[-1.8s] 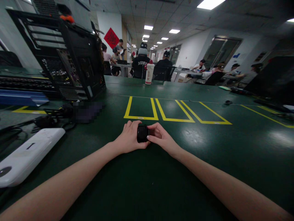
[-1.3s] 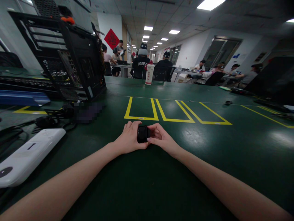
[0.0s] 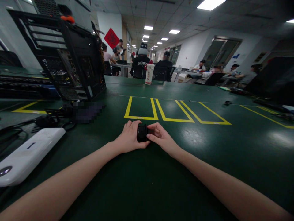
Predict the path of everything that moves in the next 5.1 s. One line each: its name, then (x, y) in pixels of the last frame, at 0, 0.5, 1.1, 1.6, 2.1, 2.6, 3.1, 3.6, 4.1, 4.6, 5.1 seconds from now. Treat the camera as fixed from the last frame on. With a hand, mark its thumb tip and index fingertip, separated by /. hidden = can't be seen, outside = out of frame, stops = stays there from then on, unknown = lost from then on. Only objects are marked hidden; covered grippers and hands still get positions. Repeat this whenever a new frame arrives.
left hand: (148, 143)/(143, 125) (148, 143)/(143, 125) (148, 143)/(143, 124) (149, 143)/(143, 124) (149, 144)/(143, 124) (146, 138)/(143, 123) (144, 137)/(144, 125) (145, 138)/(144, 127) (147, 143)/(144, 127) stops

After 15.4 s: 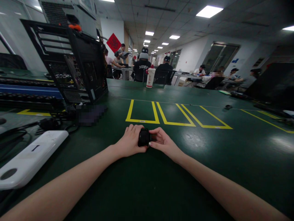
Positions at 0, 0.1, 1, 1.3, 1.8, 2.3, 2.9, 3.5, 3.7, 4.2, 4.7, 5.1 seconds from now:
left hand: (146, 147)/(145, 130) (146, 147)/(145, 129) (146, 147)/(145, 130) (146, 147)/(146, 131) (146, 147)/(146, 131) (146, 147)/(145, 132) (147, 147)/(147, 128) (147, 146)/(148, 122) (147, 146)/(148, 121) (148, 147)/(150, 121) (149, 147)/(152, 128) (149, 147)/(151, 130)

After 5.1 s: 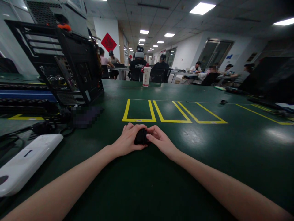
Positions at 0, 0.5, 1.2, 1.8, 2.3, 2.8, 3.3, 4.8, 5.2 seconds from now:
left hand: (145, 146)/(147, 129) (145, 145)/(146, 128) (144, 144)/(146, 128) (144, 144)/(146, 128) (144, 144)/(146, 128) (144, 144)/(146, 128) (145, 144)/(146, 128) (147, 152)/(149, 131) (147, 148)/(144, 121)
right hand: (147, 138)/(146, 133) (147, 140)/(146, 133) (146, 137)/(144, 130) (146, 139)/(144, 131) (146, 139)/(144, 130) (146, 139)/(143, 129) (146, 139)/(143, 129) (144, 145)/(141, 134) (144, 140)/(143, 128)

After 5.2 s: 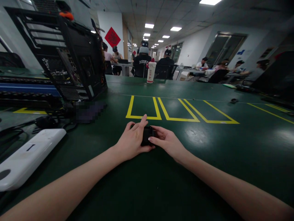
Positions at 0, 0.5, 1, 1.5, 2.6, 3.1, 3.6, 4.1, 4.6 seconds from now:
left hand: (153, 147)/(150, 118) (149, 146)/(149, 129) stops
right hand: (150, 139)/(149, 126) (150, 142)/(150, 130) (153, 139)/(151, 130) (153, 136)/(152, 133) stops

